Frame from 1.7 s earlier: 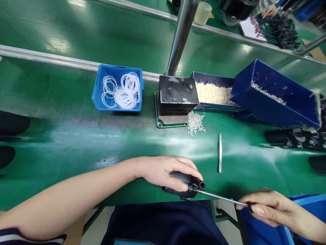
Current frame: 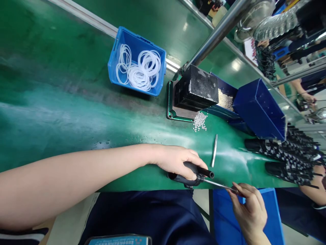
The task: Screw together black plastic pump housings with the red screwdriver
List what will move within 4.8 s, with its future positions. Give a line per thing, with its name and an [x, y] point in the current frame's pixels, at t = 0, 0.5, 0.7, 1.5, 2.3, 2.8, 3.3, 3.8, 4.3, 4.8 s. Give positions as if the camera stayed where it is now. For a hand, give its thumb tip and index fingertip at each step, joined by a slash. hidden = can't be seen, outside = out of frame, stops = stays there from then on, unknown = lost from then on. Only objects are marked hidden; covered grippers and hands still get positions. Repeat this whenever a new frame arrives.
black plastic pump housing: [189, 174] [188, 176] [187, 175] [188, 177] [188, 178] [188, 177] [188, 177] [191, 176] [203, 175] [221, 152]
red-handled screwdriver: [227, 189] [222, 186] [222, 187] [227, 190] [231, 187] [230, 187] [226, 186] [249, 165] [229, 151] [229, 151]
metal tweezers: [214, 150] [214, 150] [214, 150] [214, 150] [214, 150] [214, 150] [214, 150] [214, 150] [216, 143] [230, 161]
left hand: [195, 181]/[208, 175] [193, 179]/[208, 177] [195, 179]/[206, 175] [194, 181]/[207, 177] [195, 182]/[207, 176] [195, 181]/[207, 176] [195, 182]/[209, 177] [195, 184]/[210, 179] [204, 202]/[215, 168] [243, 166]/[215, 132]
right hand: [230, 189]/[234, 187] [224, 191]/[221, 185] [222, 191]/[220, 186] [227, 198]/[225, 190] [235, 190]/[230, 185] [234, 188]/[232, 185] [229, 188]/[224, 183] [249, 173]/[248, 169] [220, 150]/[218, 154] [245, 170]/[226, 161]

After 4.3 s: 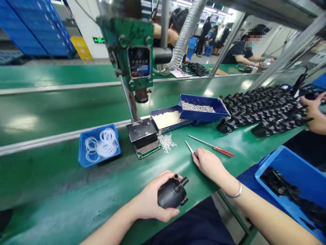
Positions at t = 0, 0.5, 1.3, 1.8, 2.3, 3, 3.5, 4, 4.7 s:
black plastic pump housing: [172, 193] [171, 167] [183, 163] [185, 162] [181, 161] [182, 161] [178, 152] [180, 160] [179, 155]
metal tweezers: [191, 150] [199, 162] [193, 169] [194, 171] [192, 172] [192, 174] [181, 166] hidden hidden
left hand: [179, 216]/[182, 179] [180, 170]/[167, 152] [198, 166]/[180, 151] [191, 161]/[179, 153] [190, 162]/[177, 148] [189, 159]/[177, 148] [184, 155]/[181, 142] [179, 163]/[196, 154] [180, 161]/[188, 144]
right hand: [194, 155]/[197, 159] [201, 165]/[194, 164] [200, 178]/[198, 182] [204, 180]/[203, 185] [202, 182]/[202, 188] [200, 182]/[200, 188] [188, 176]/[186, 179] [179, 170]/[177, 176] [178, 167]/[176, 173]

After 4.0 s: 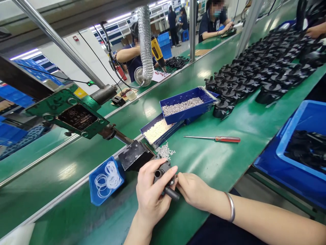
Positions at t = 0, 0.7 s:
left hand: [170, 179]/[175, 168] [169, 177]/[166, 161]

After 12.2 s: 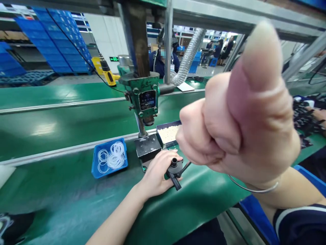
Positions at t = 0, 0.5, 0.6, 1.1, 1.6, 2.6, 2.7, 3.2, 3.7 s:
black plastic pump housing: [175, 169] [172, 168] [172, 167] [174, 170] [171, 166] [172, 162] [172, 163] [184, 178] [208, 182]
red-handled screwdriver: hidden [171, 157] [170, 156] [165, 153] [169, 163] [198, 184] [208, 187] [220, 190] [215, 197]
left hand: [181, 177]/[183, 162] [177, 174]/[180, 160] [177, 174]/[180, 160] [179, 177]/[183, 162] [178, 175]/[179, 159] [175, 164]/[167, 148] [176, 165]/[166, 148] [186, 188]/[186, 166] [206, 183]/[203, 184]

